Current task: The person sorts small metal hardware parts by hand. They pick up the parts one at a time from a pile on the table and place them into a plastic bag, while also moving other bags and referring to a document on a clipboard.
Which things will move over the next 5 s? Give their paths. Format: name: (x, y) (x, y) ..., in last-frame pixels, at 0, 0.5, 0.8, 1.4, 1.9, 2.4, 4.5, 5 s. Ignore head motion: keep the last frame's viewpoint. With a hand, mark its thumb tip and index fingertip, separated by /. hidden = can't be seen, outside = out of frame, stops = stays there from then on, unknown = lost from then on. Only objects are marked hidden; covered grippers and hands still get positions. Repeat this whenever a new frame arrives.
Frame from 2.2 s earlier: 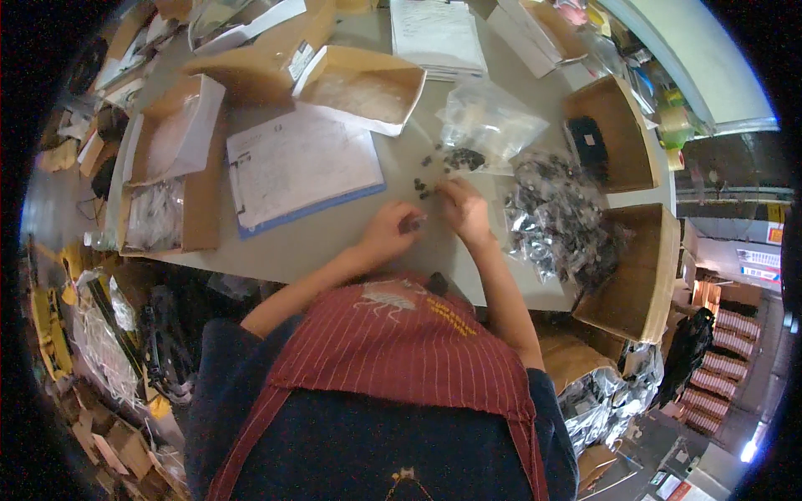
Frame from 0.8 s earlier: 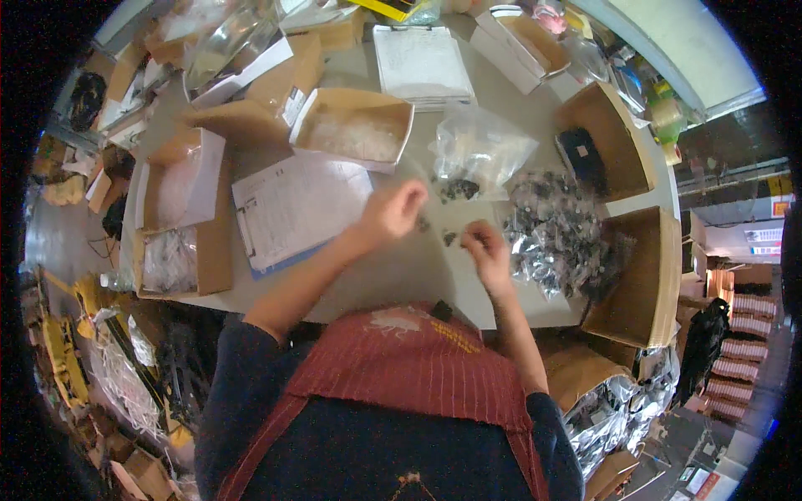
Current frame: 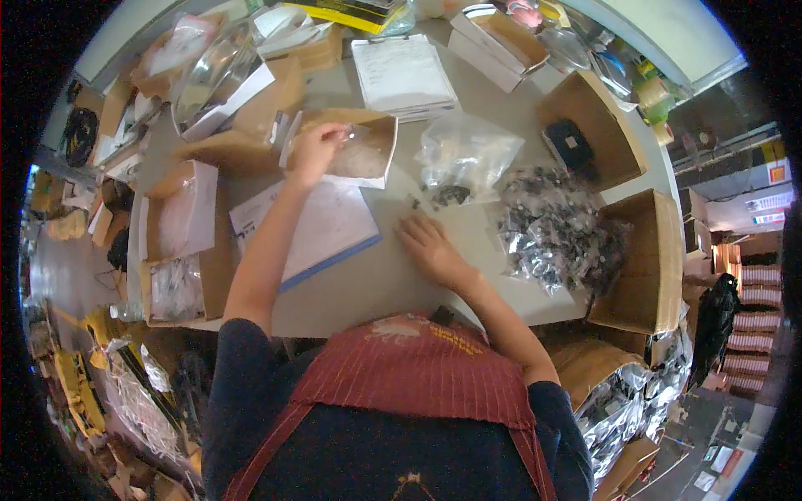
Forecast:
small clear plastic bag: (350, 134) (381, 240) (396, 268) (414, 266) (416, 263) (414, 260) (405, 249) (405, 248)
left hand: (343, 136)/(345, 132) (379, 241)/(379, 241) (401, 259)/(392, 260) (415, 265)/(405, 262) (420, 264)/(411, 261) (421, 266)/(421, 254) (415, 255)/(409, 239) (412, 257)/(407, 242)
right hand: (420, 251)/(406, 232) (456, 265)/(447, 240) (457, 258)/(454, 239) (443, 257)/(443, 246) (447, 256)/(444, 248) (439, 263)/(434, 251) (420, 227)/(413, 214) (424, 234)/(417, 225)

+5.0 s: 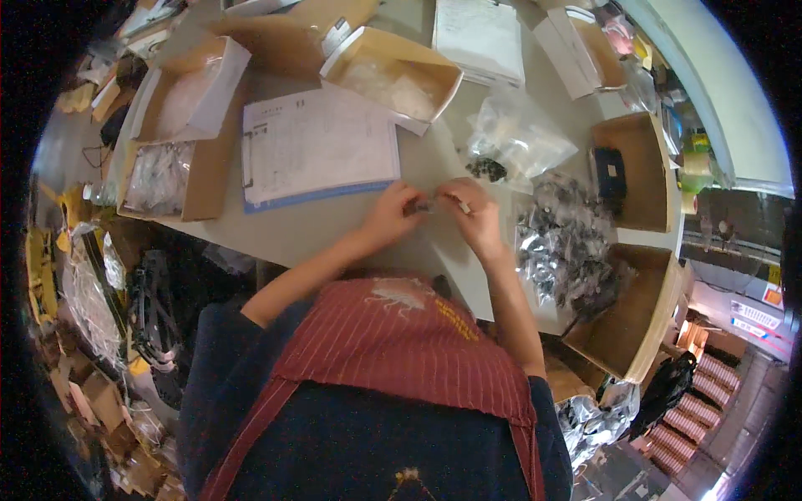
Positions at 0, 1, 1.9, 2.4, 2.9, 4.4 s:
small clear plastic bag: hidden hidden (422, 82) (413, 197) (409, 208) (419, 210)
left hand: (424, 217)/(423, 200) (426, 208)/(425, 202) (410, 85)/(408, 83) (413, 204)/(414, 189) (413, 209)/(414, 202) (426, 214)/(410, 207)
right hand: (447, 199)/(443, 187) (438, 216)/(441, 210) (482, 195)/(477, 190) (435, 200)/(435, 191) (480, 175)/(488, 155) (460, 220)/(455, 207)

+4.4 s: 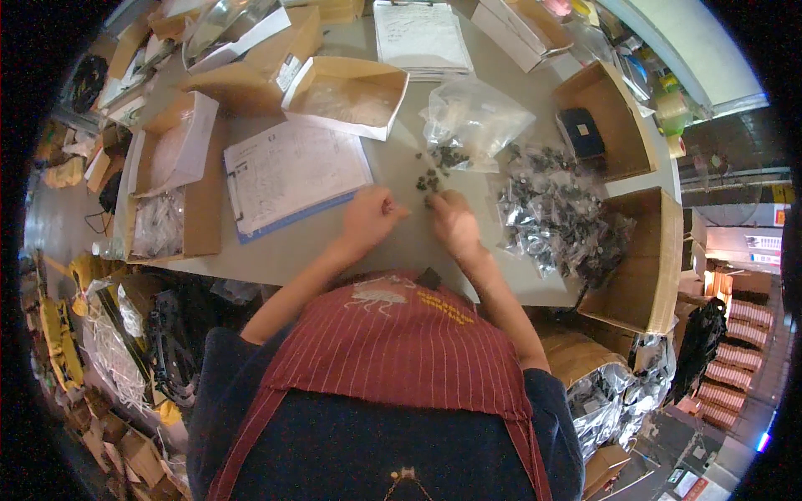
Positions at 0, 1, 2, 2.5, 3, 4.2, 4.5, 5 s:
left hand: (405, 213)/(389, 209) (414, 227)/(410, 212) (414, 225)/(409, 211) (406, 221)/(404, 206) stops
right hand: (441, 212)/(434, 201) (435, 199)/(438, 184) (435, 217)/(435, 204) (424, 226)/(422, 213) (418, 214)/(415, 201) (421, 210)/(417, 202) (439, 198)/(434, 186) (433, 189)/(425, 179)

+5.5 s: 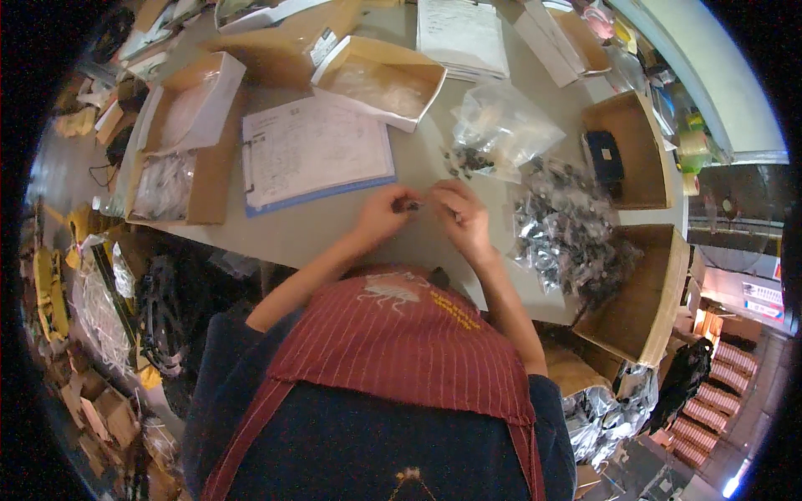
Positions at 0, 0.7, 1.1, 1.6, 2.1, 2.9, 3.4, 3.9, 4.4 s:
small clear plastic bag: (411, 204) (427, 201) (431, 194) hidden hidden hidden hidden hidden hidden
small clear plastic bag: hidden hidden hidden hidden (403, 72) (399, 190) (396, 196) (396, 201) (410, 209)
left hand: (413, 216)/(416, 200) (421, 201)/(420, 194) (429, 198)/(426, 189) (384, 81)/(373, 65) (396, 87)/(392, 89) (388, 189)/(383, 194) (394, 190)/(396, 183) (398, 191)/(389, 193) (412, 208)/(405, 199)
right hand: (437, 208)/(431, 194) (429, 204)/(435, 197) (449, 207)/(451, 203) (542, 225)/(546, 225) (480, 204)/(480, 195) (433, 198)/(438, 177) (445, 193)/(450, 168) (481, 214)/(480, 197) (466, 218)/(462, 205)

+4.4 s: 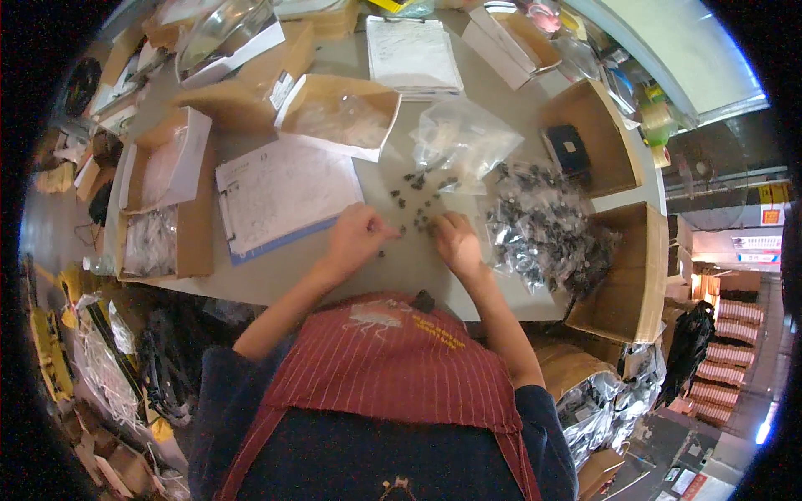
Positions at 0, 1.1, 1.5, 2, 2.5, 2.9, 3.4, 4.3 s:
small clear plastic bag: (386, 233) (398, 241) (393, 236) (391, 238) (388, 238) (381, 235) (364, 238) (375, 237)
left hand: (388, 232)/(381, 224) (406, 252)/(404, 239) (403, 248)/(400, 233) (400, 246)/(398, 231) (395, 246)/(392, 231) (391, 244)/(387, 227) (373, 245)/(369, 229) (366, 235)/(367, 230)
right hand: (442, 233)/(436, 221) (435, 238)/(432, 230) (430, 240)/(430, 228) (425, 232)/(420, 219) (426, 227)/(420, 217) (416, 234)/(411, 218) (405, 231)/(399, 223) (386, 238)/(388, 227)

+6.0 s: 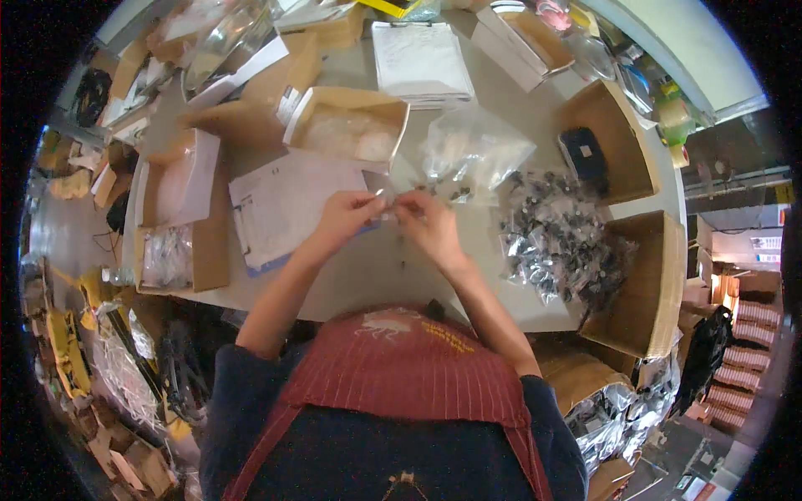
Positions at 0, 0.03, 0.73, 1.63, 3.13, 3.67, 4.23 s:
small clear plastic bag: (386, 207) (384, 211) (377, 245) (391, 240) (375, 243) (388, 247) (398, 240)
left hand: (381, 200)/(386, 201) (379, 206)/(384, 206) (380, 249)/(374, 243) (400, 249)/(388, 232) (385, 250)/(377, 236) (394, 257)/(391, 238) (389, 239)/(389, 233)
right hand: (400, 211)/(401, 198) (397, 216)/(398, 206) (435, 222)/(428, 211) (420, 221)/(416, 213) (407, 271)/(404, 263) (406, 250)/(395, 246) (407, 241)/(408, 233)

